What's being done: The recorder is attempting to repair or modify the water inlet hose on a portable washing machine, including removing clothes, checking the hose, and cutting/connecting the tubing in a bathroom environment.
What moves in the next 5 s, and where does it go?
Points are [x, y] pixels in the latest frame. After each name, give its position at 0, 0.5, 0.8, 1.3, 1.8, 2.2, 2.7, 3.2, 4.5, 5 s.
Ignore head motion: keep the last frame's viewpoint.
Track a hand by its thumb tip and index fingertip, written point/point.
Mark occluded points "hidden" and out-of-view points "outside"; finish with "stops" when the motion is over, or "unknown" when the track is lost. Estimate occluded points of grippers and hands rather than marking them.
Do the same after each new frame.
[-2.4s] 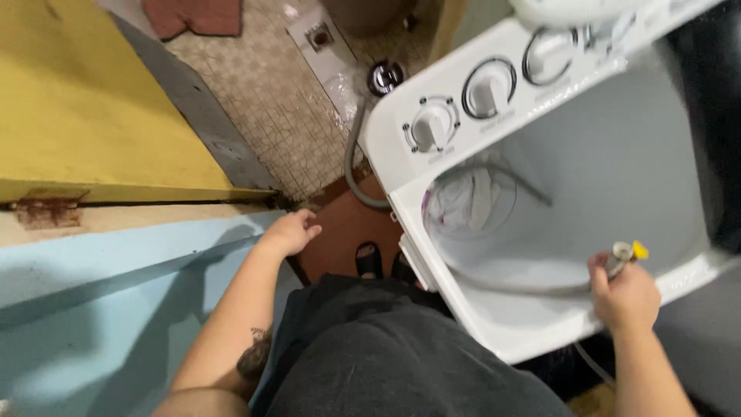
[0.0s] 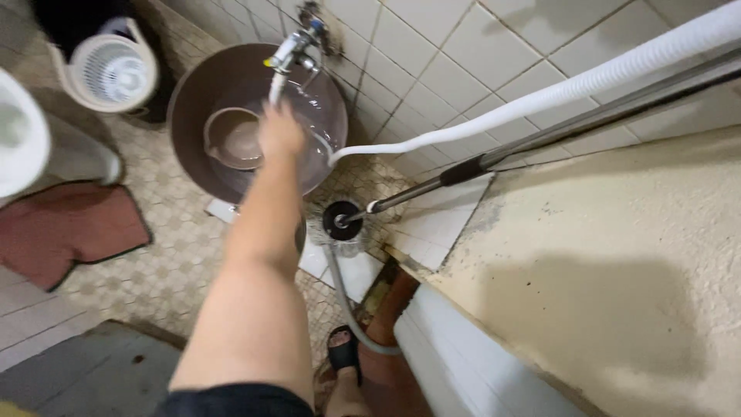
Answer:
long white hose: [521, 108] [521, 108] [521, 108] [521, 108] [521, 108] [528, 169] [535, 226] [621, 296] [565, 288] [535, 289]
left hand: [288, 115]/[274, 103] [288, 369]/[279, 373] [292, 353]/[280, 348] outside outside outside outside outside outside outside

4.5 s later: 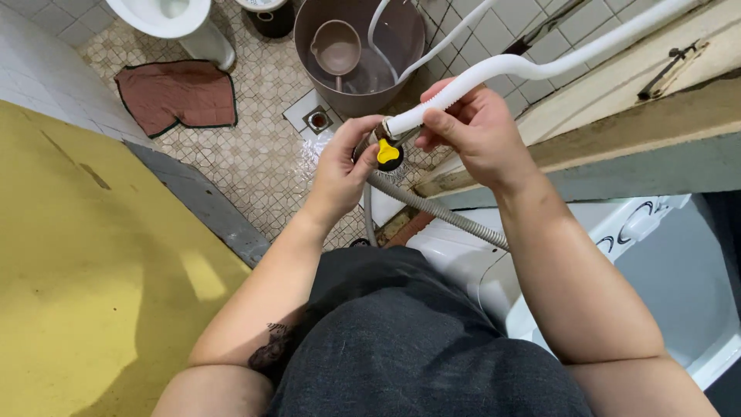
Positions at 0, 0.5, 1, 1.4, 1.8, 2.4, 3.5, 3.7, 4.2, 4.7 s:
gray corrugated hose with yellow clamp: [440, 212] [423, 225] [424, 241] [427, 245] [408, 259] [449, 262] [459, 247] [460, 249] [438, 242] [428, 225]
long white hose: [515, 65] [494, 50] [517, 69] [512, 69] [490, 58] [503, 51] [556, 97] [567, 112] [547, 97] [488, 75]
left hand: [381, 146]/[385, 122] [374, 147]/[377, 112] [384, 155]/[387, 125] [392, 153]/[384, 121] [380, 136]/[405, 150] [382, 168]/[393, 143] [387, 178]/[392, 146] [385, 178]/[381, 147] [390, 157]/[379, 132] [383, 156]/[373, 142]
right hand: [433, 111]/[429, 95] [420, 127]/[421, 108] [416, 135]/[421, 118] [430, 116]/[418, 116] [431, 91]/[413, 120] [420, 147]/[423, 121] [413, 161]/[419, 158] [413, 165]/[421, 167] [414, 121]/[428, 104] [420, 142]/[410, 170]

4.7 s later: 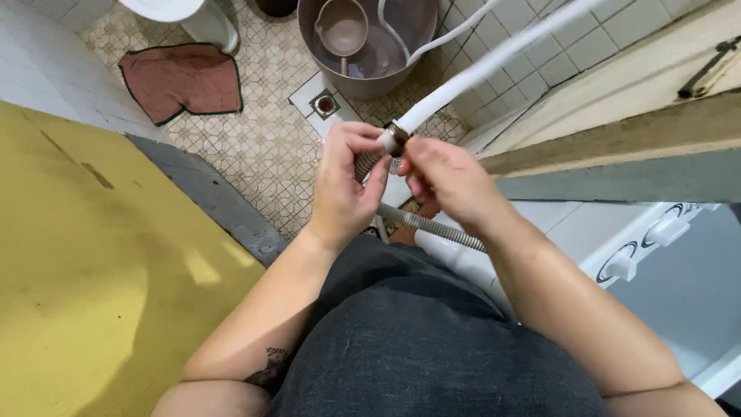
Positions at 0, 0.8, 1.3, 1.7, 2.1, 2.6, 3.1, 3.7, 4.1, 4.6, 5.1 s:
gray corrugated hose with yellow clamp: [431, 227] [414, 247] [414, 242] [416, 248] [413, 236] [448, 254] [440, 251] [466, 241] [471, 238] [464, 241] [463, 241]
long white hose: [492, 64] [502, 73] [470, 53] [491, 65] [490, 56] [525, 68] [544, 75] [568, 90] [564, 81] [554, 88] [542, 82]
left hand: [382, 157]/[370, 143] [371, 138]/[392, 138] [365, 137]/[385, 131] [364, 139]/[385, 135] [371, 142]/[390, 132] [392, 185]/[384, 147] [392, 175]/[383, 148] [390, 179]/[381, 149] [392, 185]/[391, 162] [393, 188]/[389, 167] [390, 184]/[385, 161]
right hand: [421, 140]/[412, 169] [386, 174]/[408, 165] [402, 152]/[400, 179] [394, 169]/[407, 153] [415, 148]/[402, 175] [413, 160]/[407, 132] [408, 168]/[407, 154] [419, 175]/[403, 132] [415, 179]/[414, 171] [406, 178]/[412, 172] [406, 175]/[408, 166]

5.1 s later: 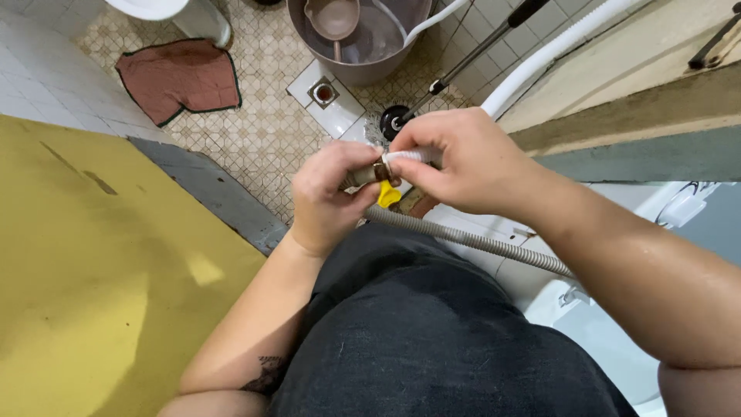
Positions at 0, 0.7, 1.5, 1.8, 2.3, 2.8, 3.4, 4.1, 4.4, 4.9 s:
gray corrugated hose with yellow clamp: [457, 236] [447, 246] [440, 241] [428, 227] [433, 227] [422, 221] [414, 210] [415, 211] [417, 231] [428, 220]
long white hose: [533, 64] [545, 61] [542, 59] [496, 55] [511, 79] [483, 54] [494, 52] [480, 39] [513, 62] [512, 62]
left hand: [380, 181]/[372, 157] [385, 175]/[368, 149] [384, 161]/[374, 127] [387, 157]/[376, 124] [399, 159]/[390, 131] [390, 141]/[390, 120] [396, 135]/[393, 112] [391, 136]/[388, 111] [394, 141]/[394, 120] [400, 121]/[388, 104]
right hand: [393, 171]/[395, 162] [394, 165]/[392, 151] [407, 136]/[391, 99] [419, 133]/[413, 137] [412, 124]/[406, 124] [400, 147]/[420, 141] [407, 132]/[417, 137] [414, 141]/[421, 140] [447, 103]/[426, 103] [419, 127]/[415, 130]

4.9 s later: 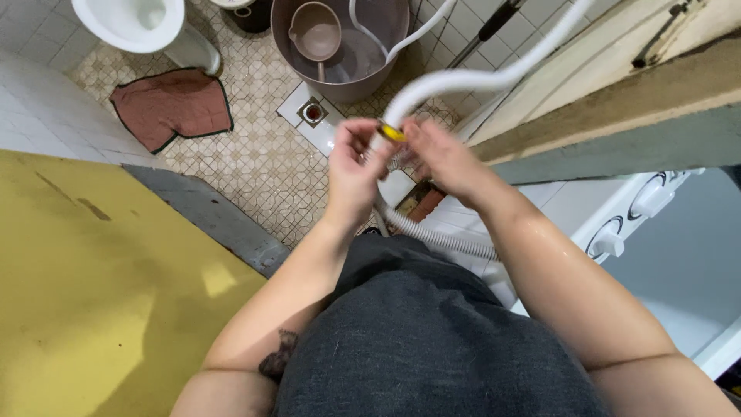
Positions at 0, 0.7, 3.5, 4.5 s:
gray corrugated hose with yellow clamp: [426, 235] [586, 229] hidden [617, 225]
long white hose: [492, 80] [505, 63] stops
left hand: [390, 142]/[378, 128] [451, 158]/[447, 141] [345, 116]/[345, 112] [405, 237]/[405, 229]
right hand: [410, 146]/[407, 149] [620, 269]/[624, 246] unknown

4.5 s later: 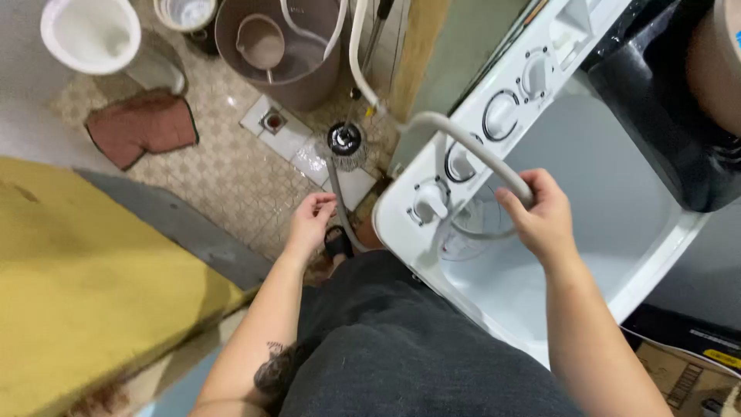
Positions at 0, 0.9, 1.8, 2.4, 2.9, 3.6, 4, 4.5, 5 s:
gray corrugated hose with yellow clamp: [486, 156] [492, 159] [487, 163] [484, 158] [487, 158] [490, 167] [491, 169] [506, 162] [512, 134]
long white hose: [357, 46] [357, 46] [311, 59] [314, 30] [372, 21] [366, 28] stops
left hand: [331, 202]/[333, 195] [377, 171]/[384, 171] [372, 133]/[356, 120] [350, 118]/[337, 100] [365, 111]/[366, 104] [367, 164]/[367, 159] [358, 163]/[362, 160] [364, 171]/[368, 169] [486, 137]/[507, 85]
right hand: [501, 190]/[513, 186] [508, 216]/[514, 208] [505, 224]/[511, 209] [493, 236]/[499, 228] [484, 238]/[489, 232] [477, 240]/[481, 237] [475, 244]/[477, 237] [505, 235]/[505, 228] [529, 154]/[538, 139]

